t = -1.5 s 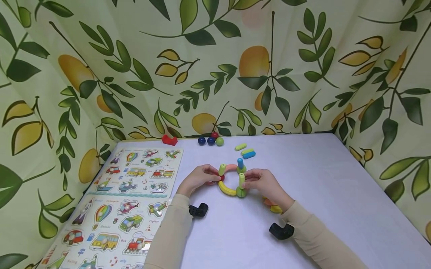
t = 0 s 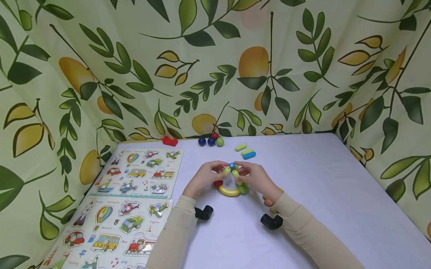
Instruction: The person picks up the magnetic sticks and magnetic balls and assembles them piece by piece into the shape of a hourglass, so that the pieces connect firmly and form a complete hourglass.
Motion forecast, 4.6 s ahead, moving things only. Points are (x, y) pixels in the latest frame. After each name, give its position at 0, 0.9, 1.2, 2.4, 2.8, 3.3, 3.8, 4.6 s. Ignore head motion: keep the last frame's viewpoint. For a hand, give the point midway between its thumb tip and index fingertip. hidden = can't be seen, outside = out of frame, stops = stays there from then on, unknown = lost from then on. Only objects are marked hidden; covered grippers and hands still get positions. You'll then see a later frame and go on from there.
dark blue magnetic ball: (202, 141) (202, 141) (202, 141) (213, 153) (230, 162) (234, 166) stops
left hand: (231, 172) (229, 169) (206, 144) (216, 155) (234, 164) (235, 169) (229, 177) (231, 172)
right hand: (238, 172) (239, 173) (246, 181) (246, 183) (246, 183) (247, 183) (241, 178) (249, 177)

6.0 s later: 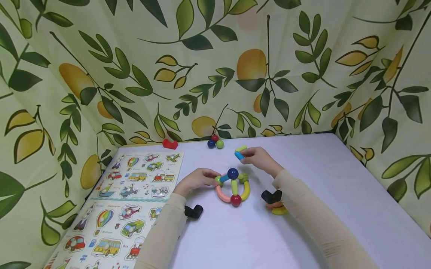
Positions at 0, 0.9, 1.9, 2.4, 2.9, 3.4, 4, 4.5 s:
blue straight magnetic stick: (240, 156) (228, 162) stops
light green straight magnetic stick: hidden hidden (242, 155) (239, 161) stops
dark blue magnetic ball: (211, 144) (211, 144) (211, 144) (211, 144) (211, 144) (211, 144) (213, 155) (212, 148)
left hand: (222, 181) (222, 181) (222, 182) (222, 181) (220, 179) (214, 143) (217, 156) (211, 144)
right hand: (243, 158) (234, 154) (246, 157) (242, 159) (241, 161) (239, 167) stops

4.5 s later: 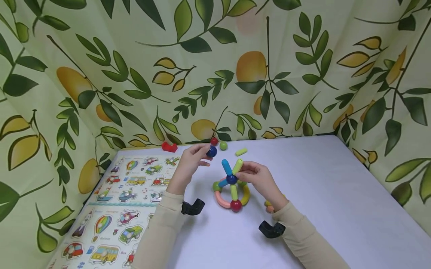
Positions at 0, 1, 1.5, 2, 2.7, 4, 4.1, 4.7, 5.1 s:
dark blue magnetic ball: (211, 152) (221, 156) stops
light green magnetic ball: (224, 146) (224, 146) (226, 149) (238, 142) (243, 160) stops
yellow curved magnetic stick: hidden (273, 203) (273, 203) (273, 203) (273, 203) (272, 198) (272, 193) (248, 141) (238, 144)
left hand: (211, 147) (224, 156) (224, 157) (223, 157) (223, 157) (227, 167) stops
right hand: (239, 171) (237, 139) (226, 150) (241, 139) (246, 155) (272, 201) (273, 199) (251, 138) (242, 141)

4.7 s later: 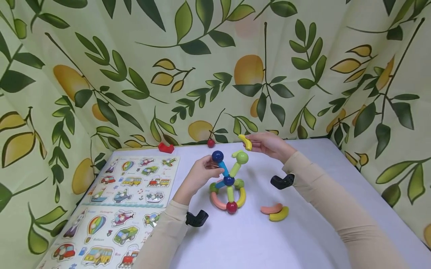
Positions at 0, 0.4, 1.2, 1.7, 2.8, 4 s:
dark blue magnetic ball: (218, 157) (217, 156) (217, 156) (216, 156) (210, 165) (210, 165)
light green magnetic ball: (242, 158) (241, 157) (246, 160) (245, 159) (234, 154) (233, 153)
yellow curved magnetic stick: (246, 141) (236, 143) (232, 151) (231, 151) (219, 151) (219, 151)
light green straight magnetic stick: (235, 155) (235, 155) hidden hidden hidden (236, 171)
left hand: (225, 167) (224, 165) (219, 155) (219, 155) (216, 156) (214, 154)
right hand: (248, 139) (239, 142) (231, 150) (241, 163) (238, 172) (238, 174)

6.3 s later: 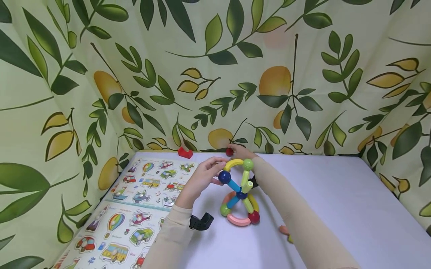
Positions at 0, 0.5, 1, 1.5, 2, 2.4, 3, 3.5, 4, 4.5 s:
blue straight magnetic stick: (234, 186) (232, 186) (237, 189) (240, 189) (238, 190) (240, 191) (241, 192) (239, 190) (239, 190) (247, 192)
yellow curved magnetic stick: (233, 163) (231, 163) (237, 165) (238, 165) (238, 166) (239, 166) (239, 166) (238, 166) (238, 165) (238, 172)
light green straight magnetic stick: (247, 188) (245, 187) (251, 191) (254, 193) (253, 195) (256, 195) (257, 196) (253, 194) (252, 197) (260, 189)
red magnetic ball: (230, 152) (244, 159) (266, 170) (253, 178) (253, 179) (253, 178) (253, 178) (253, 179) (251, 184) (252, 185)
pink curved magnetic stick: (284, 229) (284, 229) (284, 229) (284, 229) (284, 229) (293, 220) (279, 169) (267, 171) (262, 175) (259, 169)

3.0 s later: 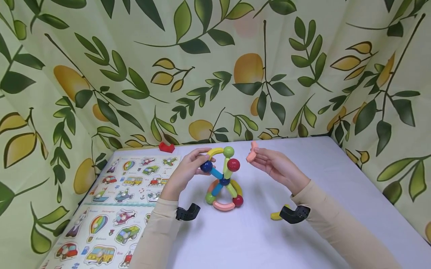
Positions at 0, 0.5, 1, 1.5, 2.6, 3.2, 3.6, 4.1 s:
ring-shaped magnetic stick assembly: (225, 194) (224, 193) (224, 193) (228, 190) (228, 190) (234, 188) stops
dark blue magnetic ball: (206, 166) (207, 166) (206, 165) (206, 166) (206, 166) (231, 173) stops
light green magnetic ball: (228, 152) (227, 150) (227, 151) (221, 151) stops
yellow curved magnetic stick: (215, 151) (213, 150) (214, 150) (214, 156) (214, 156) (219, 164) stops
light green straight magnetic stick: (229, 173) (225, 173) (225, 175) (231, 167) (231, 167) (243, 162) stops
red magnetic ball: (233, 164) (234, 166) (233, 171) (234, 172) (234, 172) (246, 153) stops
pink curved magnetic stick: (253, 152) (242, 154) (237, 157) (233, 151) (233, 151) (234, 146) stops
yellow curved magnetic stick: (278, 216) (278, 216) (278, 216) (278, 216) (276, 213) (262, 187) (249, 168) (246, 168)
right hand: (255, 152) (247, 153) (242, 156) unknown

